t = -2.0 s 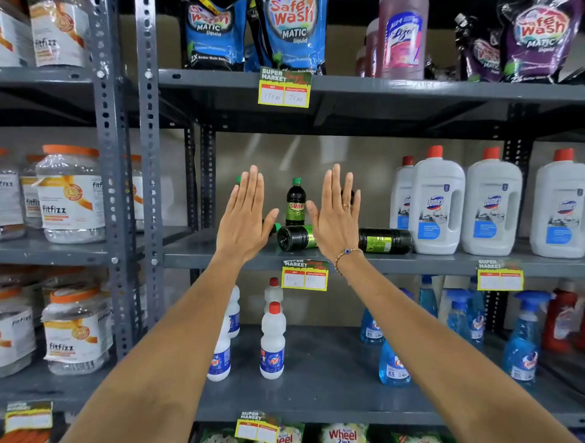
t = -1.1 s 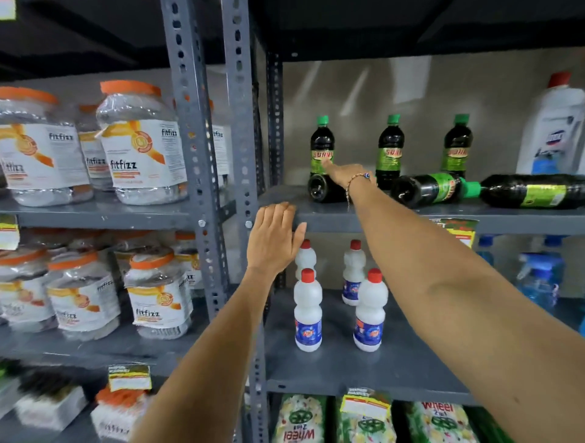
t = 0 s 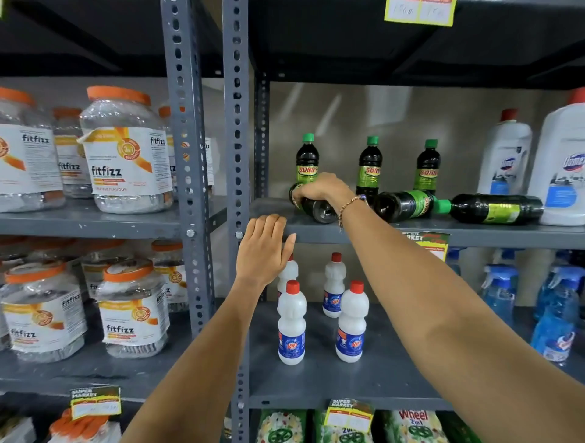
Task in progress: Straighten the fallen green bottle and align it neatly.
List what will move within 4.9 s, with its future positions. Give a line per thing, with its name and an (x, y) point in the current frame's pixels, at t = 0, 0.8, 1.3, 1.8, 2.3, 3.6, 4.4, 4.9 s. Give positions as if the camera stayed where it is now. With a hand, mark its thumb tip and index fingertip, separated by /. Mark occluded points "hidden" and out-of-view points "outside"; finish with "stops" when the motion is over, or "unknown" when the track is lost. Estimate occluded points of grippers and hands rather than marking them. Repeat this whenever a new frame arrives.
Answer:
dark Sunny bottle with green cap: (314, 204) (311, 173) stops
left hand: (289, 231)/(276, 223) (287, 232)/(277, 220) (288, 229)/(277, 220) (289, 230)/(278, 222) (289, 230)/(277, 221) (307, 197)/(293, 193) (311, 205)/(298, 196) (311, 207)/(294, 197)
right hand: (291, 199)/(308, 196) (299, 193)/(322, 184) (299, 198)/(325, 186) (297, 202)/(321, 190) (293, 203)/(325, 189) (315, 202)/(320, 199) (317, 208)/(321, 201) (318, 209)/(325, 202)

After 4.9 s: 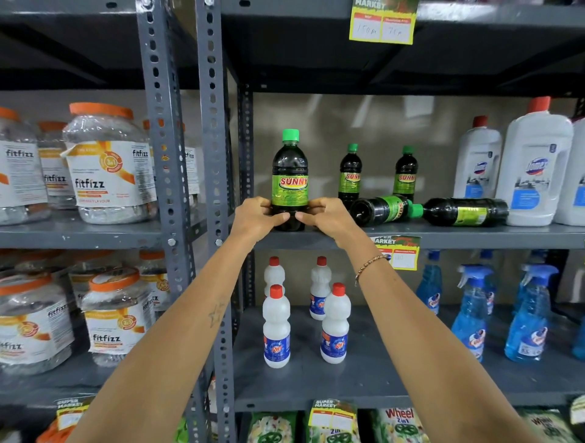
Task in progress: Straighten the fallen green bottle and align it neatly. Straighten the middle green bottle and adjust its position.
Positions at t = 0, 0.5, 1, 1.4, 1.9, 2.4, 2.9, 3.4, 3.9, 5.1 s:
dark Sunny bottle with green cap: (380, 210) (380, 210) (397, 212) (388, 215) (371, 180) (368, 179) stops
left hand: (289, 214)/(274, 205) (349, 216)/(342, 218) (353, 239)/(340, 230) (350, 239)/(338, 229) (349, 242)/(338, 228) (350, 242)/(340, 229) (350, 242)/(339, 229) (350, 242)/(340, 229) (351, 243)/(341, 229) (365, 211)/(358, 203)
right hand: (296, 216)/(304, 208) (371, 186)/(400, 191) (377, 193)/(384, 200) (373, 209)/(382, 206) (350, 191)/(371, 187) (356, 199)/(373, 191) (354, 205)/(376, 194) (350, 209)/(375, 194) (353, 214)/(372, 200) (368, 210)/(368, 205)

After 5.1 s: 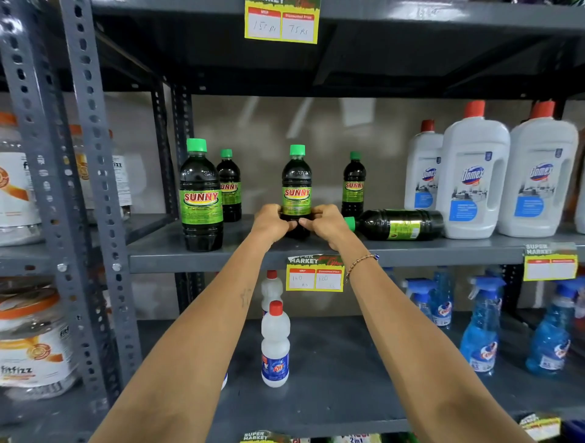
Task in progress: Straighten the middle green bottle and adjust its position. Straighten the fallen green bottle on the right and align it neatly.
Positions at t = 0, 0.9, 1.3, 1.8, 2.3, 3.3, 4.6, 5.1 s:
dark Sunny bottle with green cap: (398, 225) (398, 225) (398, 225) (398, 225) (399, 228) (391, 192) (382, 192) (379, 193)
left hand: (295, 225)/(290, 216) (301, 234)/(287, 218) (290, 213)/(286, 215) (345, 251)/(334, 240) (375, 260)/(355, 248) stops
right hand: (298, 223)/(302, 218) (306, 232)/(308, 226) (321, 229)/(322, 221) (388, 222)/(380, 213) (400, 240)/(400, 205) (363, 212)/(384, 196) (360, 224)/(379, 208) (357, 226)/(368, 213)

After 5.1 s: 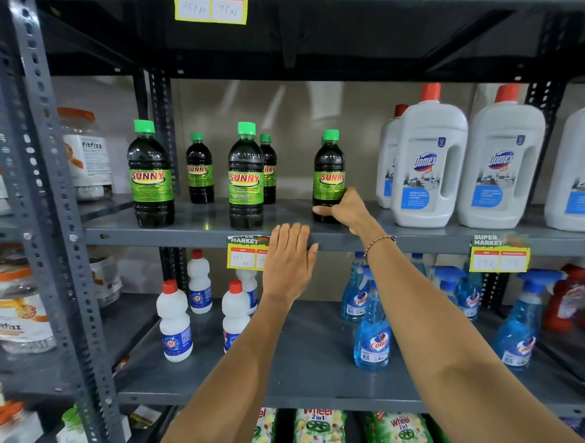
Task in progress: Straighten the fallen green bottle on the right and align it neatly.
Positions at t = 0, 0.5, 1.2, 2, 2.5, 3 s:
left hand: (311, 243)/(301, 229) (312, 243)/(302, 230) (329, 207)/(313, 195) (329, 216)/(316, 202) (249, 174)/(208, 154) (250, 213)/(242, 206)
right hand: (306, 210)/(328, 198) (315, 214)/(322, 201) (337, 208)/(344, 199) (339, 214)/(343, 203) (295, 186)/(294, 183) (252, 208)/(255, 204)

